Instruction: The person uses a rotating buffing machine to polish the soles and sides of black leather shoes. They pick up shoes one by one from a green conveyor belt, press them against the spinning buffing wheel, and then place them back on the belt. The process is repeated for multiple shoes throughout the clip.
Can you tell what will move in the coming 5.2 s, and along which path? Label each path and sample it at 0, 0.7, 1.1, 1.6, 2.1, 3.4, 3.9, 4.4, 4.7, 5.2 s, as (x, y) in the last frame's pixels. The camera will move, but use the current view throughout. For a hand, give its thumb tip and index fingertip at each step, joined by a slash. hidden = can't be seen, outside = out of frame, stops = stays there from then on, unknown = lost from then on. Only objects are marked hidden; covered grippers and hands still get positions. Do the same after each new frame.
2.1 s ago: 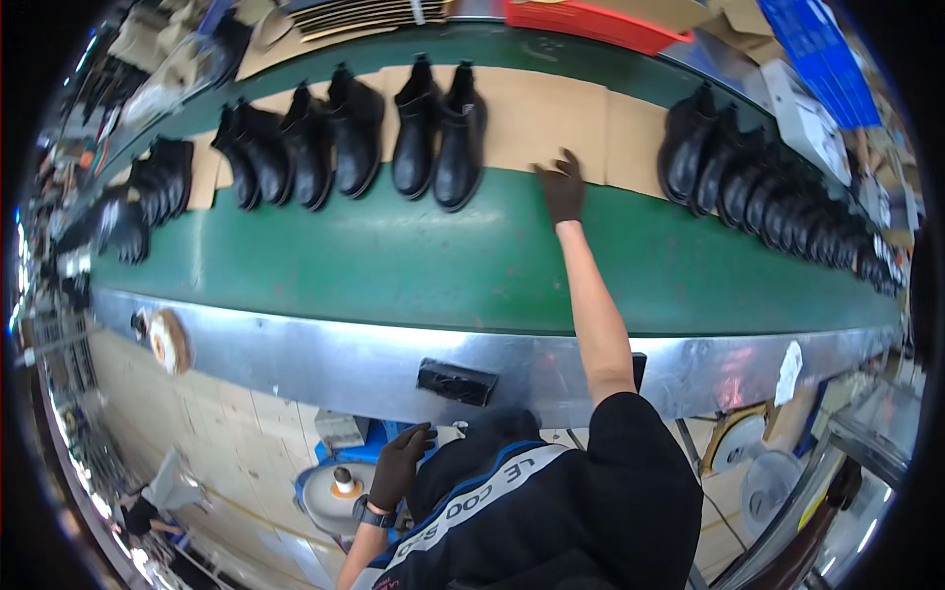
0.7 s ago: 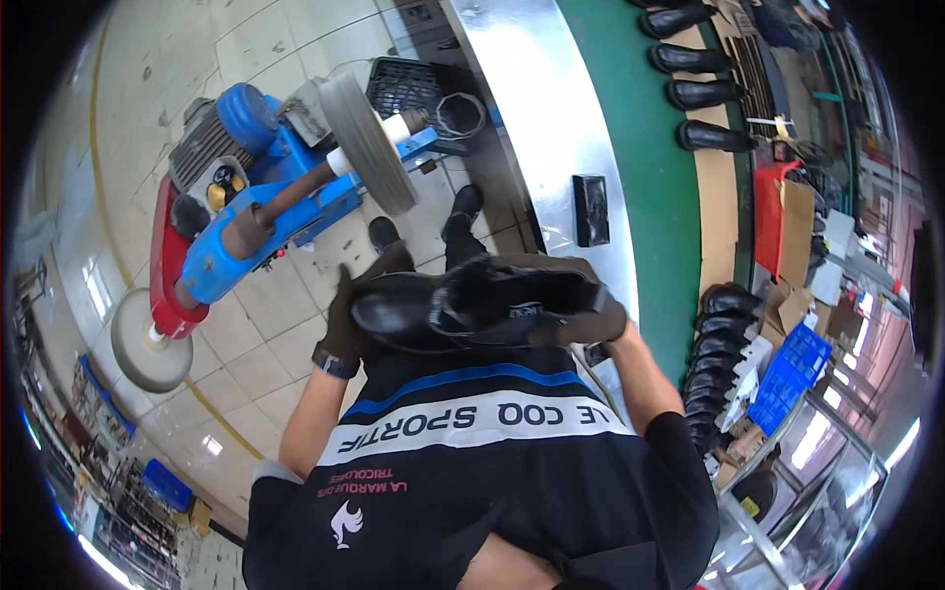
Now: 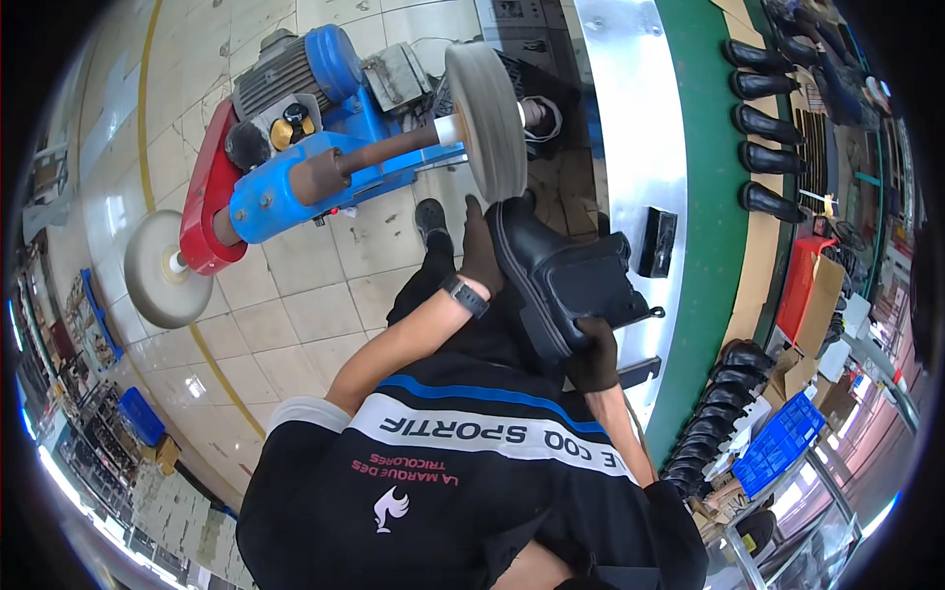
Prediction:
black leather ankle boot: (561, 280) (528, 271) (467, 250) (514, 241) (468, 226) (497, 252) (532, 249) (507, 217) (499, 209) (485, 210)
left hand: (473, 197)/(519, 200) (502, 186)/(512, 175) (472, 182)/(496, 178) (467, 189)/(488, 185) (403, 190)/(411, 188) (599, 213)/(598, 208) (506, 246)/(485, 218) (485, 171)/(493, 166) (493, 168)/(499, 166) (491, 175)/(495, 173)
right hand: (584, 322)/(567, 305) (540, 326)/(551, 283) (499, 281)/(493, 217) (522, 273)/(526, 239) (524, 203)/(500, 209) (535, 223)/(499, 206) (550, 242)/(528, 242) (507, 204)/(486, 210) (536, 186)/(490, 185) (509, 179)/(480, 180)

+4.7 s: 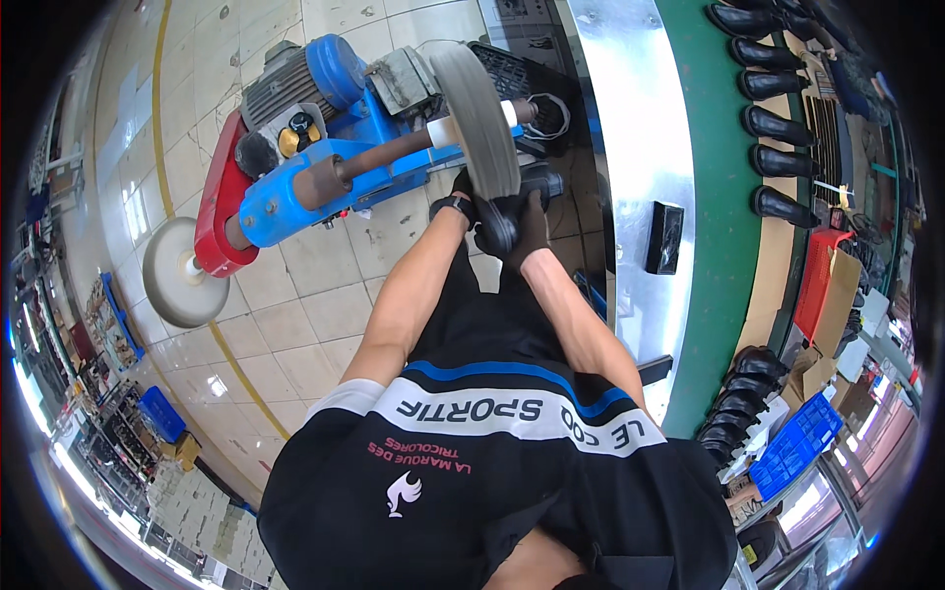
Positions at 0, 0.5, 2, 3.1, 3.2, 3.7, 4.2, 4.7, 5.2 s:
black leather ankle boot: (505, 209) (490, 207) (516, 238) (530, 251) (523, 249) (504, 250) (491, 211) (459, 209) (722, 289)
left hand: (495, 169)/(502, 166) (493, 176)/(498, 174) (495, 207)/(508, 200) (476, 195)/(488, 188) (489, 195)/(500, 184) (460, 233)/(467, 214) (452, 191)/(466, 181) (426, 223)/(432, 212) (639, 204)/(654, 237)
right hand: (535, 185)/(488, 187) (509, 179)/(481, 182) (531, 307)/(544, 240) (554, 271)/(565, 239) (551, 274)/(566, 240) (532, 270)/(538, 235) (523, 173)/(495, 182) (498, 166)/(479, 178) (724, 325)/(719, 307)

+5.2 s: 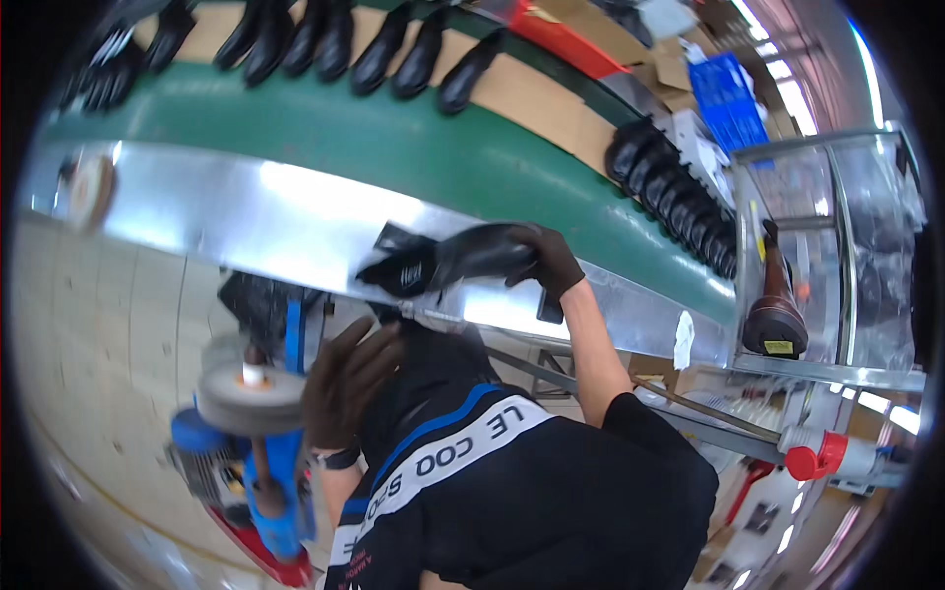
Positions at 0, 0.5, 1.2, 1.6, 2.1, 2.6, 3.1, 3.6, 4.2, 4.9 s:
black leather ankle boot: (450, 260) (589, 100) (580, 123) stops
black leather ankle boot: (468, 74) (468, 74) (465, 91) (392, 221) (381, 393) (346, 369) (370, 429) (349, 413) (339, 396) (339, 417)
left hand: (317, 348)/(362, 327) (318, 277)/(321, 265) (358, 276)/(351, 256) (321, 328)/(339, 294) (301, 429)/(313, 401) (275, 380)/(277, 365) (306, 411)/(319, 390) (313, 388)/(317, 367) (287, 420)/(291, 410) (289, 380)/(290, 385)
right hand: (518, 237)/(505, 226) (580, 125)/(577, 126) (458, 87)/(465, 85) (433, 263)/(403, 192) (433, 400)/(411, 385) (352, 384)/(347, 379) (398, 455)/(347, 431) (365, 438)/(329, 412) (329, 378)/(335, 394) (366, 444)/(346, 414)

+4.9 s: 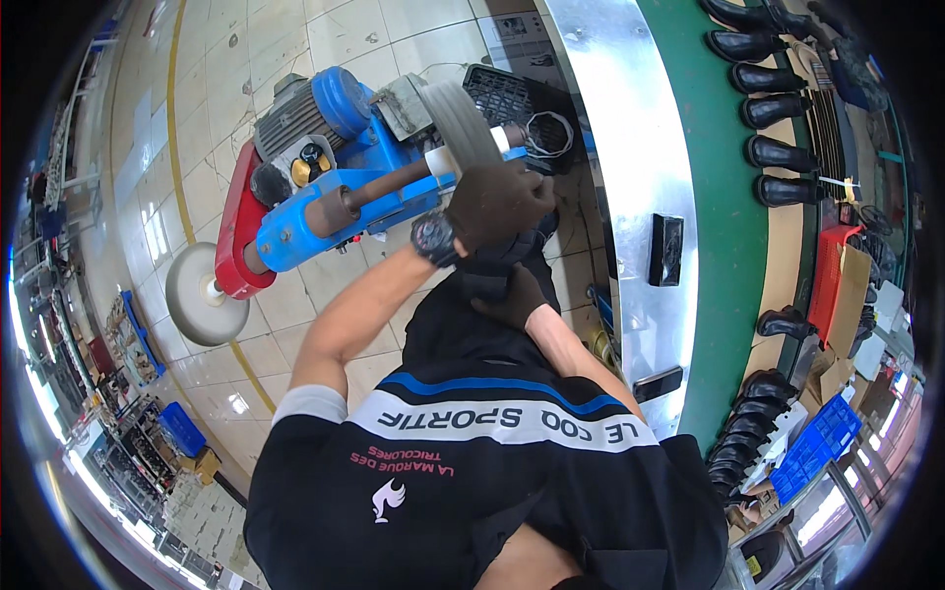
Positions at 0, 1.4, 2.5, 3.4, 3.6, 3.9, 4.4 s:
black leather ankle boot: (499, 258) (506, 275) (507, 278) (523, 246) (523, 256) (521, 266) (497, 252)
left hand: (539, 193)/(533, 195) (466, 210)/(488, 216) (465, 199)/(488, 202) (502, 225)/(494, 202) (485, 224)/(489, 216) (507, 241)/(507, 218) (475, 233)/(484, 218)
right hand: (476, 298)/(484, 259) (512, 269)/(503, 265) (528, 315)/(529, 265) (551, 253)/(527, 250) (561, 251)/(549, 237) (556, 289)/(568, 255) (539, 247)/(531, 236)

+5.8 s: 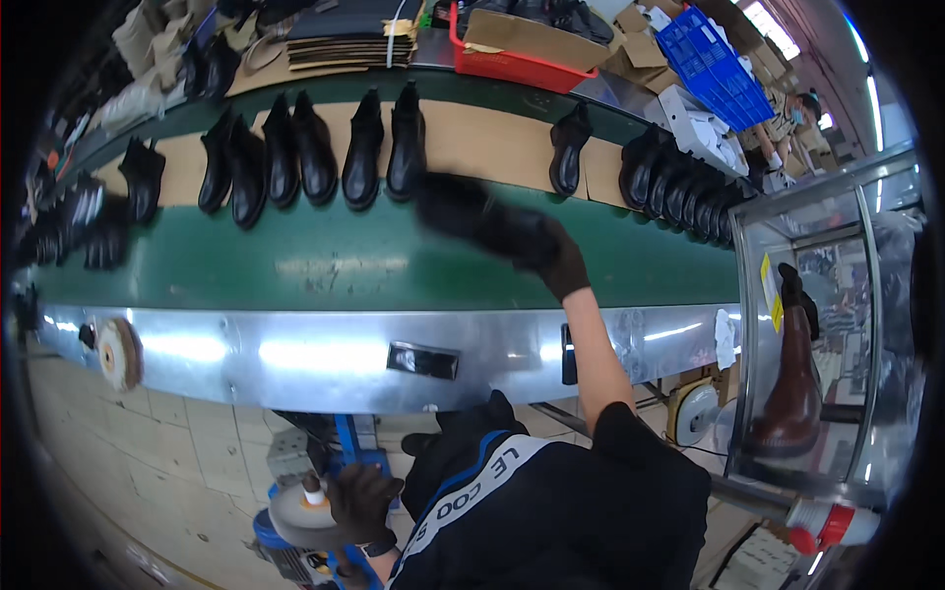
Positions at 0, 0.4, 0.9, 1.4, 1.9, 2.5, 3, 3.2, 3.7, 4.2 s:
black leather ankle boot: (484, 221) (539, 136) (557, 141) stops
black leather ankle boot: (406, 143) (406, 143) (406, 143) (406, 143) (406, 143) (406, 143) (406, 143) (406, 143) (416, 153) (363, 418)
black polishing wax block: (422, 360) (422, 360) (408, 352) (401, 413) (386, 502) (385, 505) (403, 373) (429, 362) stops
left hand: (326, 483)/(359, 469) (370, 441)/(398, 437) (406, 465)/(408, 452) (409, 441)/(415, 426) (395, 480)/(388, 474) (378, 482)/(380, 479) (414, 488)/(412, 482) (416, 489)/(408, 483) (363, 411)/(369, 396) (349, 470)/(269, 446)
right hand: (542, 228)/(529, 222) (516, 177)/(530, 170) (416, 369)/(414, 331) (425, 414)/(401, 377) (407, 497)/(369, 465) (407, 504)/(370, 471) (419, 375)/(419, 345) (416, 341)/(421, 305) (414, 136)/(424, 123) (401, 352)/(413, 334)

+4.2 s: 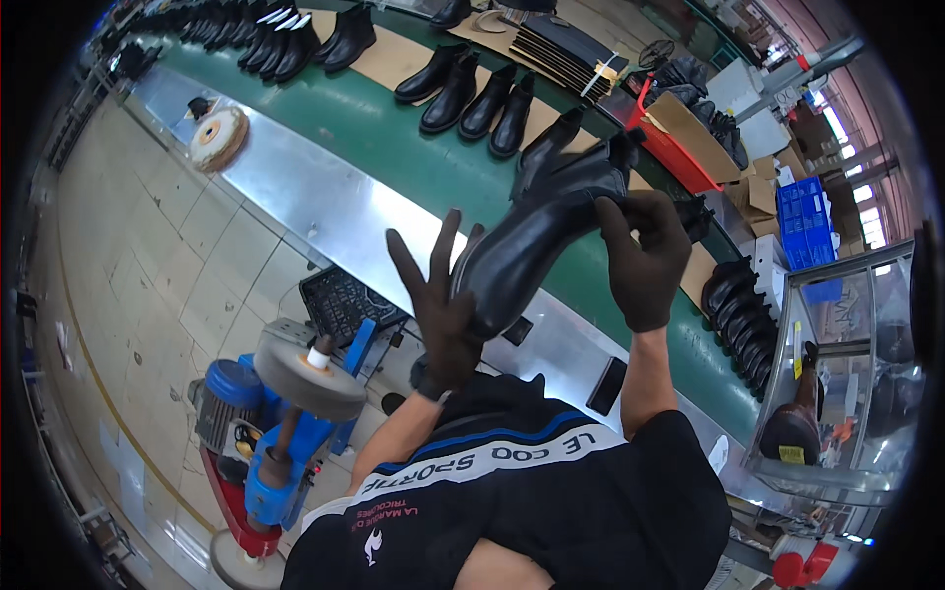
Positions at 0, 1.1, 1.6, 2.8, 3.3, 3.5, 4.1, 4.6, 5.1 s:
black leather ankle boot: (546, 229) (421, 417) (392, 396) (406, 400) (371, 425) (372, 423) (362, 421) (396, 404) (394, 438)
left hand: (468, 286)/(396, 233) (338, 418)/(363, 389) (325, 380)/(346, 360) (375, 393)/(379, 380) (320, 431)/(320, 425) (319, 406)/(320, 405) (439, 430)/(437, 423) (362, 387)/(367, 377) (364, 437)/(352, 434)
right hand: (597, 206)/(609, 201) (487, 430)/(474, 412) (402, 402)/(395, 409) (408, 427)/(406, 411) (403, 382)/(401, 394) (408, 396)/(403, 407) (397, 446)/(389, 423) (378, 403)/(369, 409) (401, 455)/(398, 418)

